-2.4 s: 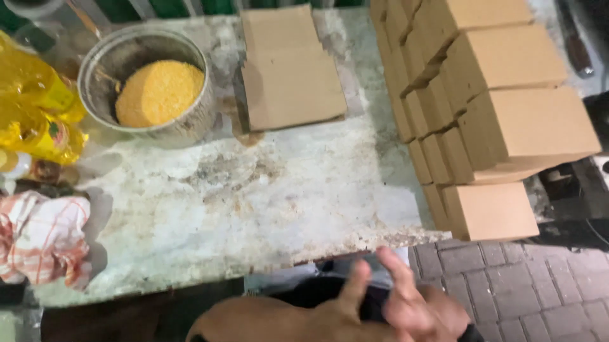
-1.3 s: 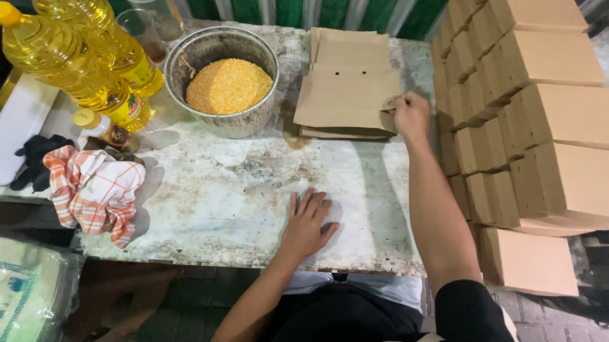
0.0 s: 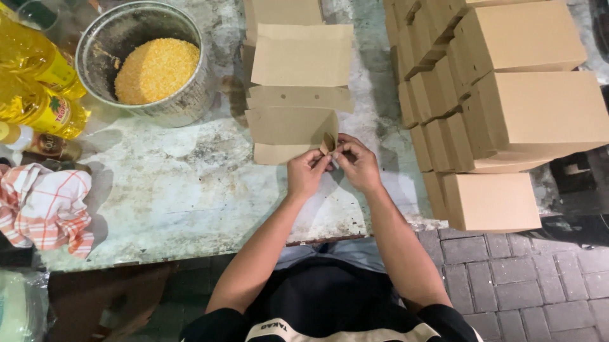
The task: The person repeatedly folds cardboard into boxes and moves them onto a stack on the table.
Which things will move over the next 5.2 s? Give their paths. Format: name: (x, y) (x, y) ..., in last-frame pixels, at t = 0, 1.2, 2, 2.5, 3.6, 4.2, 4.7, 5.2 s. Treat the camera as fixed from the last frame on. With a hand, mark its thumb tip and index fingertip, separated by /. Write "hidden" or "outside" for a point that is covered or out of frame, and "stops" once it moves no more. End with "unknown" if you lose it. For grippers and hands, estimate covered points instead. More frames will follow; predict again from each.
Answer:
brown cardboard folding box: (300, 98) (297, 107) (323, 111) (321, 100) (338, 99) (315, 99) (309, 130) (299, 136)
left hand: (330, 158)/(331, 156) (326, 155)/(327, 156) (285, 141)/(264, 120) (298, 143)/(299, 137) (331, 159)/(326, 144) (297, 149)/(294, 146) (292, 144)/(283, 131) (322, 141)/(322, 140)
right hand: (336, 153)/(338, 152) (327, 159)/(333, 153) (361, 149)/(364, 143) (321, 171)/(317, 164) (330, 159)/(332, 148) (347, 155)/(357, 142) (327, 166)/(346, 127) (336, 154)/(342, 149)

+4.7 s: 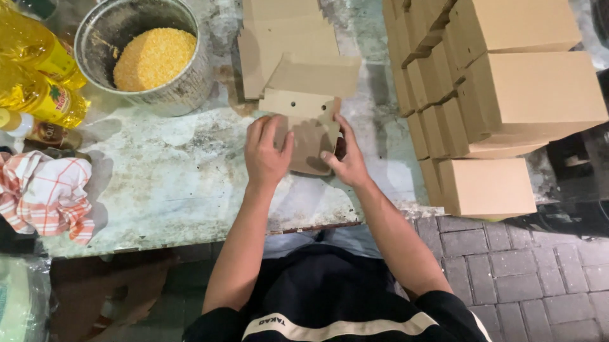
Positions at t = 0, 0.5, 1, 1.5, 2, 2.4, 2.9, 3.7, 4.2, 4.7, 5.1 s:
brown cardboard folding box: (306, 116) (297, 123) (294, 126) (296, 127) (302, 119) (315, 115) (354, 151) (348, 171) (351, 169) (337, 154) (325, 163)
left hand: (289, 130)/(280, 116) (319, 128)/(319, 127) (320, 144)/(321, 141) (323, 147)/(325, 146) (323, 157)/(325, 160) (285, 139)/(265, 128) (334, 173)/(333, 160) (321, 163)/(322, 165) (327, 166)/(328, 164) (308, 154)/(303, 158) (294, 160)/(281, 130)
right hand: (324, 153)/(343, 114) (333, 142)/(339, 137) (326, 140)/(331, 148) (328, 145)/(331, 147) (323, 145)/(324, 139) (342, 133)/(344, 125) (350, 149)/(348, 143) (334, 160)/(329, 161) (326, 161)/(319, 159) (334, 179)/(335, 161) (360, 160)/(370, 124)

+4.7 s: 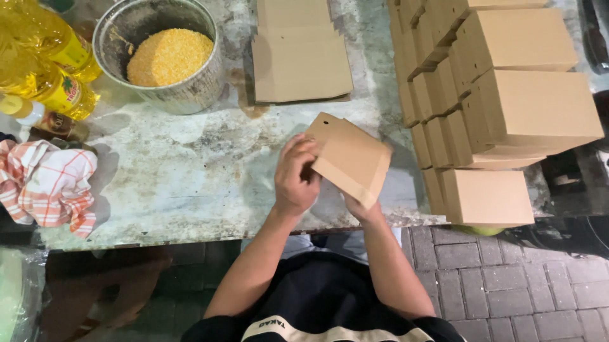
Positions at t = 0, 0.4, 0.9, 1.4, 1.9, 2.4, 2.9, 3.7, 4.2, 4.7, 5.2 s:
brown cardboard folding box: (346, 157) (336, 165) (336, 165) (336, 149) (332, 142) (315, 145) (304, 146) (322, 153) (331, 170) (314, 167) (321, 168)
left hand: (321, 155)/(315, 158) (306, 160)/(293, 131) (302, 157)/(304, 124) (301, 129)/(287, 108) (341, 159)/(345, 158) (339, 167)/(342, 166) (331, 169)/(334, 170) (349, 167)/(350, 171) (347, 168)/(343, 159) (335, 163)/(323, 159) (283, 142)/(279, 134)
right hand: (340, 182)/(343, 165) (371, 163)/(380, 129) (373, 158)/(371, 153) (376, 161)/(388, 157) (361, 172)/(361, 168) (349, 168)/(354, 166) (339, 175)/(344, 169) (350, 177)/(358, 169) (349, 180)/(358, 167) (335, 174)/(347, 158) (371, 153)/(375, 138)

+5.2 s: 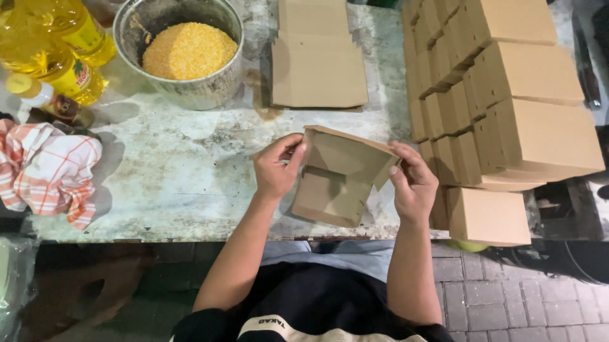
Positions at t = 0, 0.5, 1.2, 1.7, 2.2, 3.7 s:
brown cardboard folding box: (340, 174) (343, 174) (385, 176) (392, 177) (356, 165) (350, 154)
left hand: (303, 145)/(301, 137) (320, 155)/(325, 144) (374, 175)/(375, 171) (373, 182)/(379, 175) (330, 159)/(325, 156) (331, 176)/(336, 169)
right hand: (390, 164)/(396, 149) (359, 174)/(359, 166) (375, 178)/(371, 179) (371, 174)/(376, 166) (343, 185)/(349, 158) (333, 195)/(356, 161)

